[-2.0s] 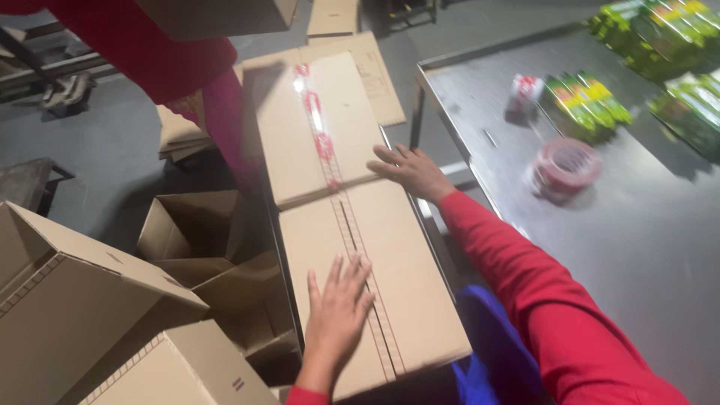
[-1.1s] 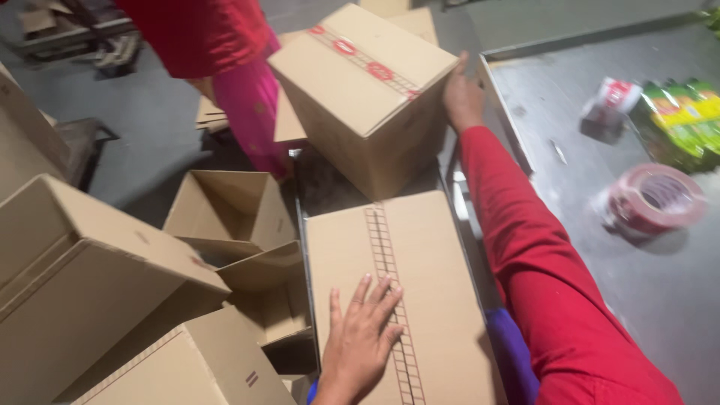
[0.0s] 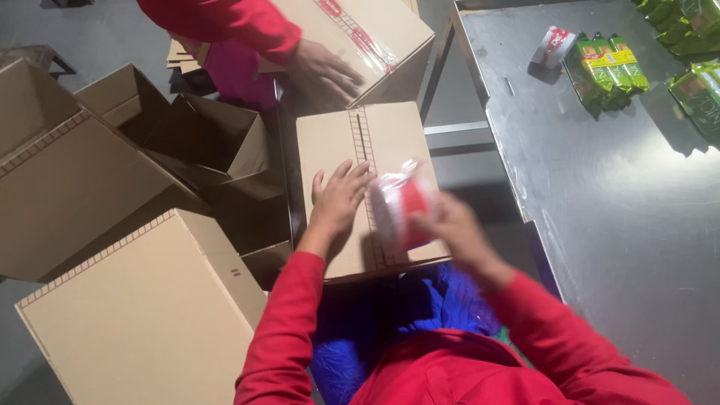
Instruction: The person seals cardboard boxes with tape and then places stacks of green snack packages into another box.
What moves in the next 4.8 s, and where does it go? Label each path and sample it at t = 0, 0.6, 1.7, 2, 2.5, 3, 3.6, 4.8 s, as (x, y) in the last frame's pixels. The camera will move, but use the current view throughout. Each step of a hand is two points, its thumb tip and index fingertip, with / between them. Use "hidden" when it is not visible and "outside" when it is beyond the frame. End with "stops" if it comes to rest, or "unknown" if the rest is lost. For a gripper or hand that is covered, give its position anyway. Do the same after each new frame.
closed cardboard box: (371, 186) (371, 186) (371, 186) (371, 186) (390, 189) (393, 185) (384, 204) (384, 204)
red tape roll: (403, 208) (412, 252) (375, 118) (373, 125) (391, 110) (427, 307) (411, 323) (396, 320)
left hand: (366, 189)/(375, 174) (426, 205)/(416, 206) (353, 93)/(350, 95) (344, 95)/(345, 96) (350, 251)/(344, 233) (357, 248)/(353, 226) (396, 298)/(398, 273) (381, 289)/(381, 285)
right hand: (415, 216)/(411, 198) (402, 255)/(403, 231) (377, 159)/(383, 135) (377, 166)/(382, 141) (380, 146)/(379, 131) (425, 281)/(411, 280) (391, 337)/(395, 319) (395, 293)/(390, 285)

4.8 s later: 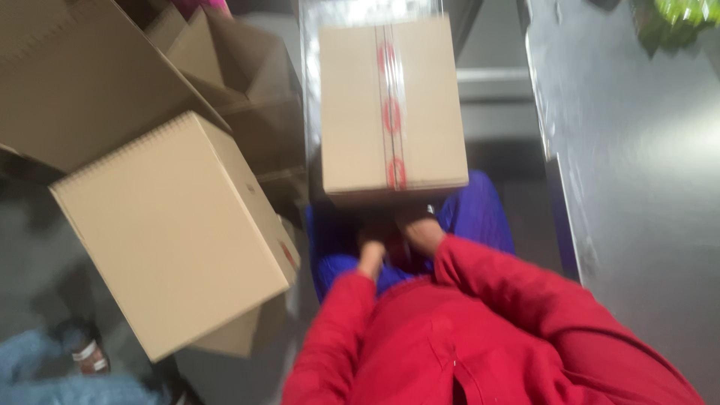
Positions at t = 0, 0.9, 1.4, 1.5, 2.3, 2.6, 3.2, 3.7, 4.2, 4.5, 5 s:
closed cardboard box: (391, 110) (391, 110) (391, 110) (391, 110) outside outside outside stops
red tape roll: (396, 245) (493, 266) (552, 152) (599, 121) (638, 78) stops
open cardboard box: (174, 234) (174, 234) (174, 234) (174, 234) (174, 234) (174, 234) (187, 217) (215, 79) (451, 71) (428, 83) (412, 99)
left hand: (387, 220)/(388, 217) (465, 241)/(461, 240) (481, 155)/(468, 127) (461, 157)/(451, 126) (357, 56)/(356, 12) (364, 61)/(351, 17) (185, 302)/(150, 300) (345, 299)/(322, 283) (385, 100)/(349, 60) (292, 124)/(285, 93) (306, 143)/(295, 118)
right hand: (399, 224)/(396, 215) (522, 255)/(532, 222) (562, 189)/(564, 172) (587, 139)/(600, 127) (410, 33)/(404, 4) (414, 19)/outside (254, 235)/(258, 199) (423, 103)/(429, 56) (506, 117)/(512, 64) (540, 118)/(555, 71) (508, 126)/(523, 85)

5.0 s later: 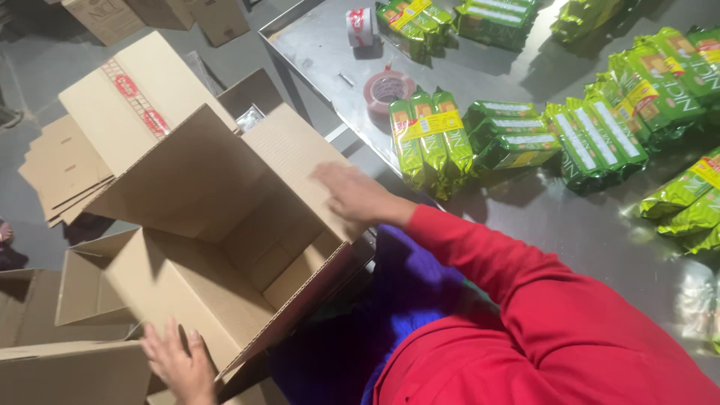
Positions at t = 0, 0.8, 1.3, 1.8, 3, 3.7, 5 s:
open cardboard box: (242, 242) (241, 233) (241, 233) (241, 233) (238, 265) (263, 220) (263, 216)
green snack bundle: (429, 133) (429, 133) (426, 128) (557, 184) (316, 245) stops
green snack bundle: (436, 171) (436, 171) (432, 163) (478, 175) (285, 269) stops
green snack bundle: (594, 141) (594, 141) (594, 141) (594, 141) (594, 141) (594, 141) (605, 160)
green snack bundle: (689, 202) (689, 202) (689, 202) (689, 202) (689, 202) (689, 202) (474, 149)
green snack bundle: (512, 135) (502, 123) (491, 53) stops
left hand: (200, 330)/(175, 317) (251, 258)/(233, 229) (420, 148)/(393, 129) (466, 169)/(444, 137) (239, 337)/(190, 317) (293, 312)/(266, 275) (473, 192)/(492, 160)
right hand: (327, 202)/(308, 171) (501, 168)/(508, 104) (468, 128)/(465, 112) (593, 182)/(602, 161) (319, 257)/(308, 227) (407, 216)/(395, 193) (586, 180)/(635, 133)

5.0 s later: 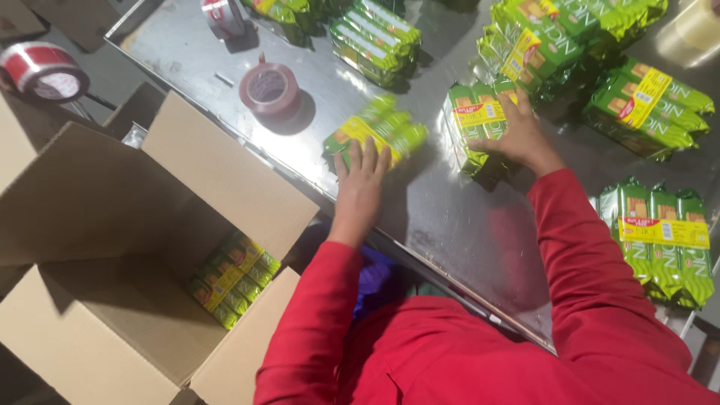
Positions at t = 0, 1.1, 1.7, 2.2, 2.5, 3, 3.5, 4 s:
open cardboard box: (146, 253) (146, 253) (132, 279) (149, 275) (156, 268) (150, 267) stops
green snack bundle: (486, 124) (277, 178) (171, 230) (192, 235) stops
green snack bundle: (375, 137) (178, 260) (142, 271) (166, 263) stops
green snack bundle: (375, 43) (375, 43) (375, 43) (375, 43) (375, 43) (364, 124) (441, 203) (412, 200)
green snack bundle: (658, 239) (658, 239) (658, 239) (658, 239) (658, 239) (658, 239) (636, 257) (459, 152)
left hand: (371, 184)/(380, 148) (158, 312)/(87, 336) (147, 329)/(100, 316) (148, 325)/(118, 314) (157, 324)/(132, 313) (182, 294)/(153, 270) (429, 242)/(439, 200) (379, 203)/(353, 170)
right hand: (472, 148)/(504, 93) (255, 236)/(287, 151) (159, 293)/(163, 263) (193, 311)/(200, 290) (181, 156)/(162, 144) (383, 149)/(383, 107) (625, 237)/(686, 221) (448, 148)/(479, 114)

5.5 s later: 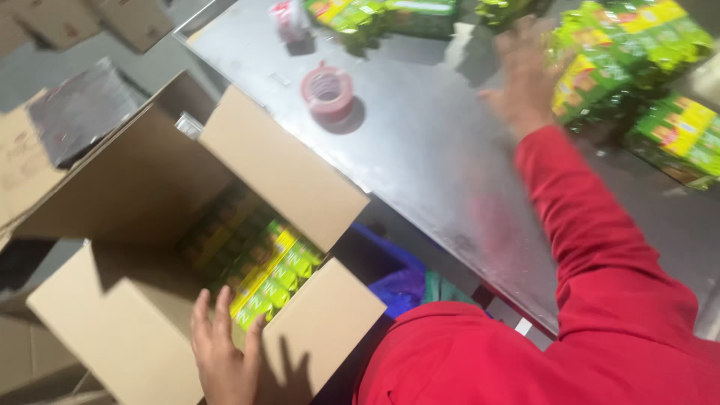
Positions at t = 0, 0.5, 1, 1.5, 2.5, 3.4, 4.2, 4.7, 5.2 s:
open cardboard box: (202, 247) (202, 247) (202, 247) (202, 247) (202, 247) (219, 248) (216, 232) stops
green snack bundle: (587, 84) (471, 195) (439, 193) (446, 174) (405, 175) (204, 240) stops
green snack bundle: (602, 39) (602, 39) (595, 130) (603, 186) (526, 156) (233, 203) (239, 210) stops
green snack bundle: (681, 133) (681, 133) (681, 133) (681, 133) (681, 133) (681, 133) (681, 133) (546, 189) (455, 185)
green snack bundle: hidden (690, 57) (690, 57) (690, 57) (690, 57) (690, 57) (690, 57) (690, 57) (608, 105)
left hand: (259, 315)/(225, 286) (487, 244)/(498, 199) (476, 241)/(486, 202) (481, 207)/(488, 165) (386, 219)/(348, 186) (199, 289)/(166, 277) (196, 294)/(175, 282) (469, 253)/(473, 202) (436, 209)/(445, 182)
right hand: (481, 97)/(506, 43) (532, 149)/(550, 120) (593, 132)/(605, 103) (580, 213)/(574, 167) (490, 196)/(573, 140) (255, 241)/(241, 220) (540, 83)/(570, 57) (553, 154)/(574, 141) (583, 146)/(605, 114)

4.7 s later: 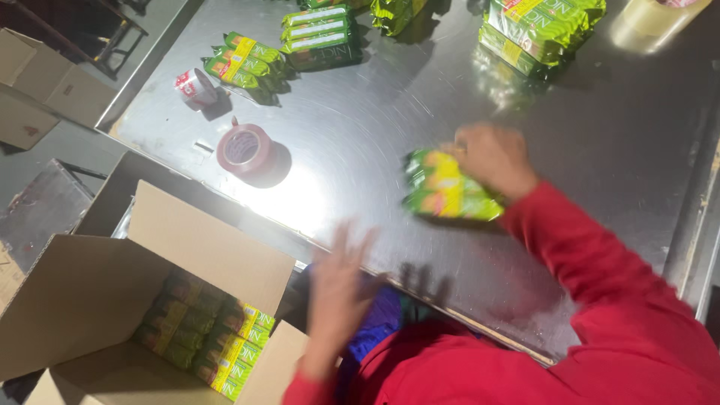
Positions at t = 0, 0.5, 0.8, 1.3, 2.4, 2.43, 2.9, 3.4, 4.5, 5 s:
green snack bundle: (452, 188) (363, 213) (346, 211) (316, 212) (214, 367) stops
green snack bundle: (523, 34) (476, 95) (409, 180) (392, 158) (243, 314) stops
green snack bundle: (562, 17) (562, 17) (562, 17) (562, 17) (490, 38) (494, 36) (365, 183) (365, 182) (361, 206) (400, 209)
green snack bundle: (319, 37) (319, 37) (319, 37) (319, 37) (319, 37) (319, 37) (319, 37) (349, 60) (495, 188) (468, 169)
left hand: (386, 280)/(370, 232) (352, 242)/(352, 214) (347, 228)/(324, 210) (309, 267)/(264, 242) (240, 377)/(210, 359) (256, 364)/(229, 343) (390, 202)/(380, 179) (385, 199)/(377, 179) (355, 220)/(330, 207) (391, 224)/(359, 196)
right hand: (451, 152)/(469, 132) (477, 134)/(483, 100) (406, 173)/(423, 122) (379, 209)/(431, 133) (455, 64)/(481, 12) (456, 70)/(484, 20) (350, 100)/(350, 74) (344, 83)/(343, 71) (455, 162)/(432, 137) (457, 181)/(480, 157)

